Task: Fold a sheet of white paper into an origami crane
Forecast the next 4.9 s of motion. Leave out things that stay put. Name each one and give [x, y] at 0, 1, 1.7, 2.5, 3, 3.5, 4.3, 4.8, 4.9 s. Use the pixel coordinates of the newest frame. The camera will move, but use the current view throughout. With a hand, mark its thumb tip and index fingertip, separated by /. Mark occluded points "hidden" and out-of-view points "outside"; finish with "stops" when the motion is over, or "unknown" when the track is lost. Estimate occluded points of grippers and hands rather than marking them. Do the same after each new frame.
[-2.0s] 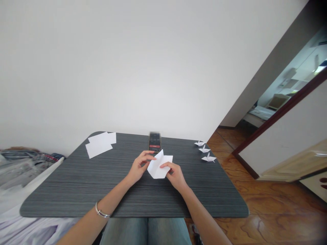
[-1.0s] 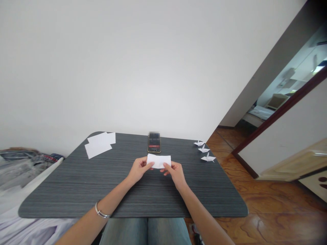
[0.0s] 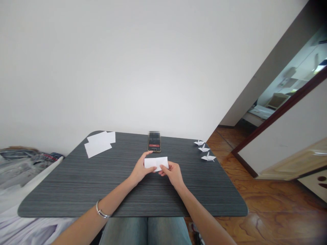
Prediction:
left hand: [156, 168]/[153, 152] [156, 166]/[150, 149] [155, 165]/[150, 150] [155, 165]/[155, 158] [151, 159]/[147, 160] [151, 159]/[147, 155] [155, 164]/[156, 160] stops
right hand: [160, 165]/[159, 166] [162, 164]/[165, 159] [163, 163]/[162, 164] [161, 164]/[161, 163] [163, 163]/[162, 162] [163, 163]/[162, 162] [161, 164]/[160, 164] stops

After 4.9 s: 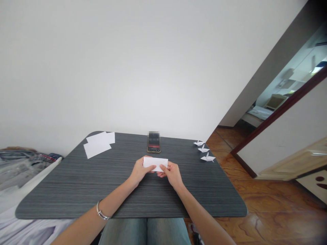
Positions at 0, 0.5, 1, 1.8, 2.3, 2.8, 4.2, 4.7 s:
white origami paper: [156, 164] [157, 163] [158, 163] [159, 162] [159, 162] [161, 163] [166, 168] [165, 167]
left hand: [156, 166]/[153, 160] [156, 167]/[154, 162] [156, 167]/[155, 161] [158, 168]/[157, 163] [158, 169]/[156, 163] [158, 166]/[157, 173] [163, 172]/[160, 191] [163, 173]/[159, 188]
right hand: [160, 165]/[158, 165] [158, 169]/[156, 170] [159, 168]/[156, 170] [160, 167]/[158, 172] [161, 167]/[158, 173] [164, 166]/[160, 173] [171, 171]/[166, 184] [168, 173]/[166, 177]

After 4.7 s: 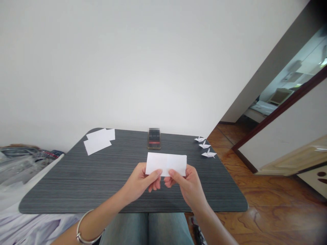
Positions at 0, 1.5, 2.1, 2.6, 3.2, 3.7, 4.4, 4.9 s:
white origami paper: [166, 165] [163, 161] [162, 160] [161, 160] [158, 159] [159, 160] [155, 157] [153, 154]
left hand: [163, 170]/[159, 186] [162, 168]/[160, 173] [161, 163]/[160, 167] [160, 165]/[159, 169] [158, 162]/[156, 169] [159, 163]/[156, 168] [155, 160]/[152, 165] [153, 158]/[150, 164]
right hand: [169, 171]/[167, 174] [163, 170]/[163, 165] [166, 161]/[162, 164] [164, 161]/[163, 165] [163, 161]/[160, 167] [158, 166]/[157, 168] [163, 165]/[164, 167] [168, 160]/[167, 162]

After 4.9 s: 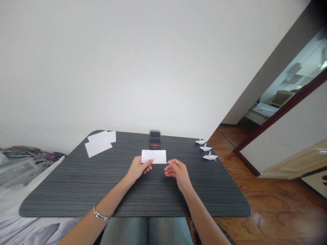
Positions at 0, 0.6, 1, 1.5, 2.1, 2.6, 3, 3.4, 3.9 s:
white origami paper: [154, 157] [162, 166] [161, 164] [163, 163] [163, 162] [156, 166] [156, 165] [156, 162] [159, 161]
left hand: [153, 160]/[151, 167] [161, 170]/[159, 173] [160, 171]/[160, 174] [157, 168]/[155, 170] [150, 158]/[149, 161] [157, 165]/[154, 164] [155, 161]/[154, 161] [157, 166]/[154, 158] [155, 166]/[152, 157]
right hand: [168, 162]/[167, 164] [163, 165]/[161, 166] [160, 168]/[160, 171] [162, 167]/[162, 168] [163, 166]/[163, 167] [157, 171]/[157, 176] [159, 169]/[157, 174] [162, 166]/[158, 169] [164, 164]/[161, 166]

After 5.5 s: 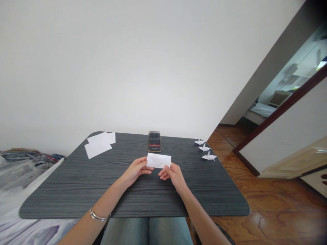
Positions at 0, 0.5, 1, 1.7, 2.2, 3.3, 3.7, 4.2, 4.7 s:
white origami paper: [159, 161] [154, 165] [156, 167] [153, 167] [152, 168] [156, 169] [158, 173] [157, 172] [157, 175]
left hand: [151, 162]/[154, 160] [152, 165]/[151, 159] [151, 161]/[153, 159] [149, 162]/[148, 160] [151, 166]/[150, 162] [150, 160]/[151, 166] [156, 168]/[155, 169] [155, 167]/[156, 165] [156, 166]/[155, 169]
right hand: [164, 164]/[161, 166] [169, 160]/[163, 161] [165, 165]/[163, 166] [169, 161]/[164, 166] [159, 170]/[157, 168] [162, 167]/[162, 171] [160, 171]/[160, 172] [159, 171]/[161, 173] [160, 169]/[160, 174]

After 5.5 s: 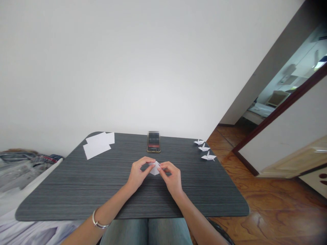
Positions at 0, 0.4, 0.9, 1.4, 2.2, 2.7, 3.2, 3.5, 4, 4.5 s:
right hand: [160, 169]/[159, 170] [161, 168]/[159, 168] [162, 168]/[158, 170] [162, 167]/[158, 169] [162, 167]/[159, 169] [162, 165]/[162, 164] [157, 169]/[157, 170] [156, 171]/[157, 176] [155, 173]/[154, 174] [162, 165]/[162, 171]

